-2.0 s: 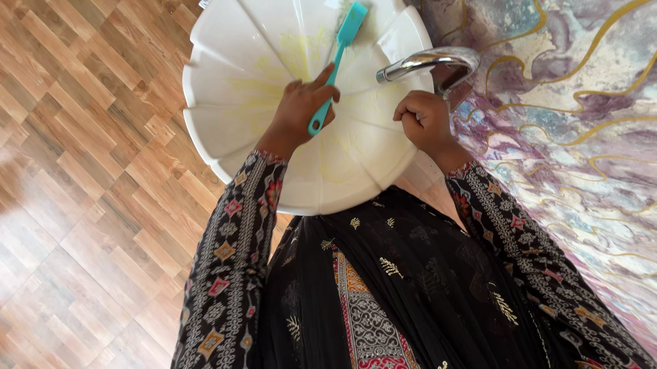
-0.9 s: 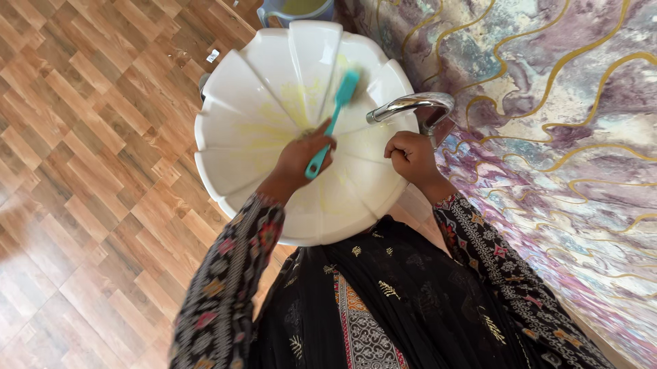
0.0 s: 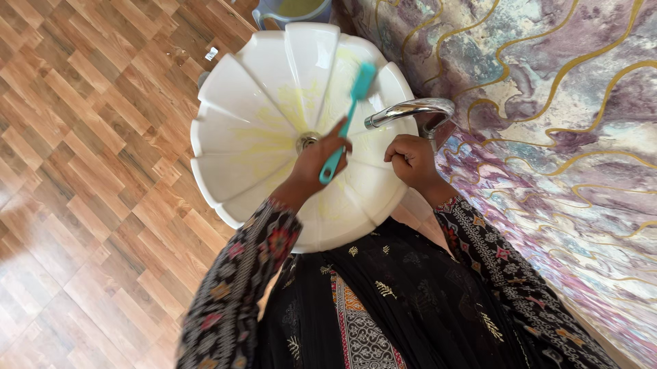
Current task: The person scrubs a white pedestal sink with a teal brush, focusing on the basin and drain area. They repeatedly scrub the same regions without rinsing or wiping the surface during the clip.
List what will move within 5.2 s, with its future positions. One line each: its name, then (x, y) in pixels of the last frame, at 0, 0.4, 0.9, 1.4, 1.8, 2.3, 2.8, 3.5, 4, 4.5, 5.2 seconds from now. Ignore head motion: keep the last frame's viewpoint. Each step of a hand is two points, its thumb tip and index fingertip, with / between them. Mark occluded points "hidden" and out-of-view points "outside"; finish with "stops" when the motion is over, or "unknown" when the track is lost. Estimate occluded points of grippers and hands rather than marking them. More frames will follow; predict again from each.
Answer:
teal scrub brush: (349, 119) (346, 117) (344, 133) (351, 117) (305, 186) (322, 202) (331, 201) (353, 185) (359, 194) (363, 187) (372, 179)
left hand: (342, 157)/(342, 150) (349, 162)/(349, 153) (343, 168)/(341, 161) (360, 143)/(357, 140) (316, 210)/(312, 206) (328, 227)/(326, 224) (346, 220)/(340, 215) (366, 200)/(340, 170) (316, 166)/(305, 175) (307, 160)/(300, 171) (306, 157)/(300, 169)
right hand: (400, 155)/(392, 159) (399, 156)/(391, 159) (396, 152)/(388, 156) (389, 146)/(385, 150) (388, 139)/(385, 145) (395, 135)/(389, 141) (399, 136)/(393, 140) (349, 186)/(341, 172) (353, 202)/(357, 198) (353, 193)/(357, 190) (361, 184)/(363, 181)

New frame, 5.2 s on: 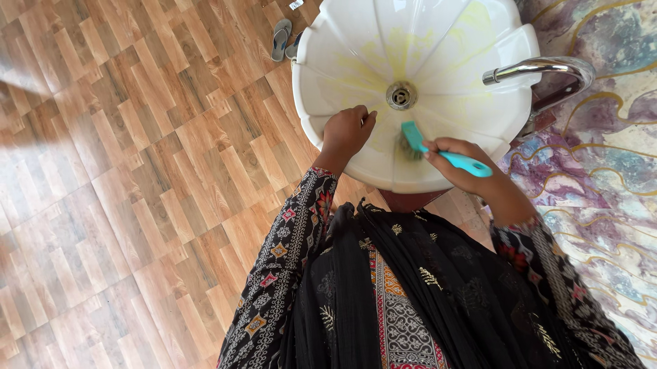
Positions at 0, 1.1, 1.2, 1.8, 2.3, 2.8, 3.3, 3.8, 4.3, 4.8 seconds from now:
teal scrub brush: (439, 154) (425, 153) (423, 156) (408, 163) (412, 155) (415, 151) (426, 134) (424, 128) (429, 116) (416, 112)
left hand: (378, 111)/(366, 121) (375, 118)/(360, 127) (369, 117)/(354, 126) (358, 127)/(343, 136) (358, 124)/(345, 134) (359, 125)/(345, 135) (373, 105)/(357, 116) stops
right hand: (427, 155)/(428, 154) (417, 154)/(413, 152) (413, 159)/(412, 158) (399, 163)/(400, 165) (403, 161)/(402, 159) (406, 155)/(413, 150) (412, 135)/(414, 139) (414, 130)/(412, 126) (420, 114)/(416, 114) (406, 117)/(405, 106)

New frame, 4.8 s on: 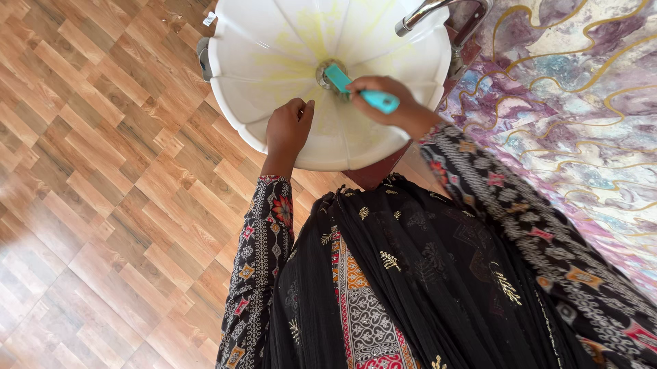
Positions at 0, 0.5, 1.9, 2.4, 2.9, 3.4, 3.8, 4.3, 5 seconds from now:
teal scrub brush: (357, 91) (402, 77) (412, 87) (376, 103) (384, 127) (377, 114) (388, 124) (378, 113) (356, 127)
left hand: (313, 101)/(305, 115) (311, 99)/(304, 115) (304, 96)/(298, 113) (298, 95)/(292, 112) (294, 99)/(290, 116) (301, 100)/(298, 116) (310, 103)/(307, 118) (293, 98)/(298, 116) (281, 109)/(286, 127)
right hand: (349, 99)/(346, 89) (397, 88)/(391, 82) (404, 103)/(415, 109) (378, 119)/(381, 121) (380, 135)/(385, 138) (371, 125)/(371, 122) (390, 133)/(391, 136) (378, 124)/(380, 125) (357, 132)/(356, 136)

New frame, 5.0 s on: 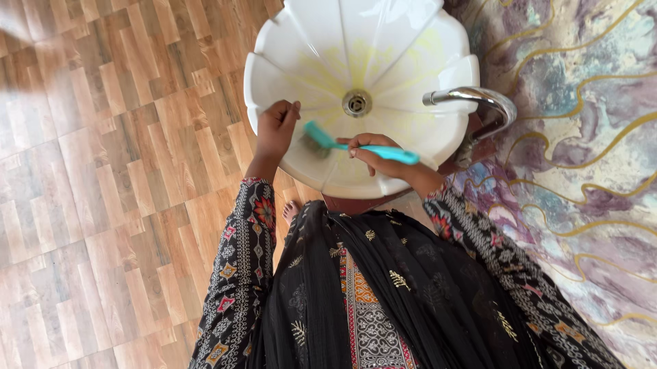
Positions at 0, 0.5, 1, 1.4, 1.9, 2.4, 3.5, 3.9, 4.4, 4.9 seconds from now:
teal scrub brush: (357, 149) (365, 137) (360, 137) (361, 133) (350, 143) (360, 132) (354, 137) (346, 149) (352, 143) (362, 136)
right hand: (356, 153)/(354, 156) (359, 144)/(360, 142) (354, 147)/(357, 147) (347, 150)/(352, 143) (348, 157)/(343, 154) (353, 143)/(352, 141) (349, 151)/(347, 148) (350, 165)/(348, 162) (349, 165)/(342, 153) (351, 158)/(351, 145)

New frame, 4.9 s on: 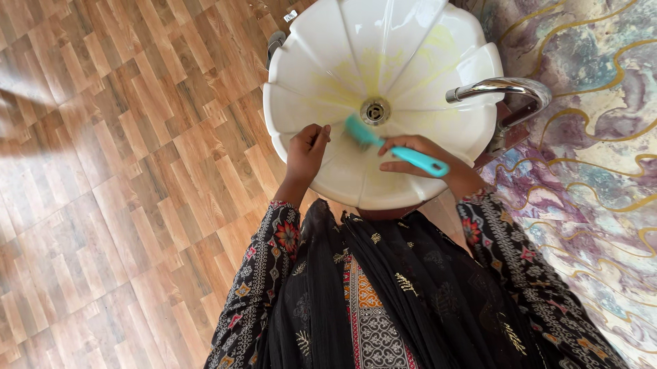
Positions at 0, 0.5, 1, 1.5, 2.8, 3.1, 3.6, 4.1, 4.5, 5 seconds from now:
teal scrub brush: (392, 149) (384, 162) (387, 149) (390, 154) (387, 142) (382, 148) (375, 141) (355, 160) (355, 154) (350, 133)
left hand: (328, 126)/(326, 142) (322, 119)/(321, 134) (317, 117)/(318, 132) (323, 123)/(324, 138) (312, 113)/(313, 129) (310, 117)/(311, 133) (319, 124)/(319, 139) (320, 136)/(332, 143) (368, 180)/(359, 156) (357, 153)/(352, 155)
right hand: (383, 171)/(382, 159) (387, 183)/(379, 174) (382, 169)/(381, 160) (406, 174)/(389, 163) (379, 163)/(381, 149) (377, 162)/(379, 157) (362, 146)/(368, 144) (341, 173)/(351, 167) (356, 174)/(358, 158) (402, 129)/(403, 121)

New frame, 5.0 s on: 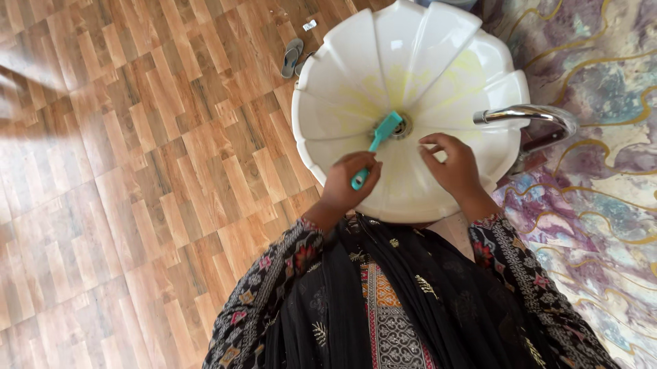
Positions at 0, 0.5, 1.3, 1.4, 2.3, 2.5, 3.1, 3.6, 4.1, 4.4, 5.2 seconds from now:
teal scrub brush: (373, 150) (375, 140) (344, 139) (368, 127) (352, 152) (382, 141) (355, 162) (365, 160) (366, 157) (384, 143) (355, 152)
left hand: (378, 170)/(373, 171) (362, 144)/(366, 143) (334, 127)/(335, 137) (360, 110)/(358, 123) (349, 146)/(346, 155) (382, 136)/(371, 142) (354, 160)/(343, 168) (367, 162)/(355, 168) (359, 157)/(354, 164) (378, 143)/(374, 150) (345, 149)/(344, 158)
right hand: (422, 151)/(423, 144) (416, 155)/(417, 151) (416, 156)/(421, 152) (417, 156)/(421, 154) (418, 160)/(424, 154) (418, 161)/(424, 156) (418, 161)/(424, 159) (422, 158)/(427, 156) (427, 157)/(431, 155) stops

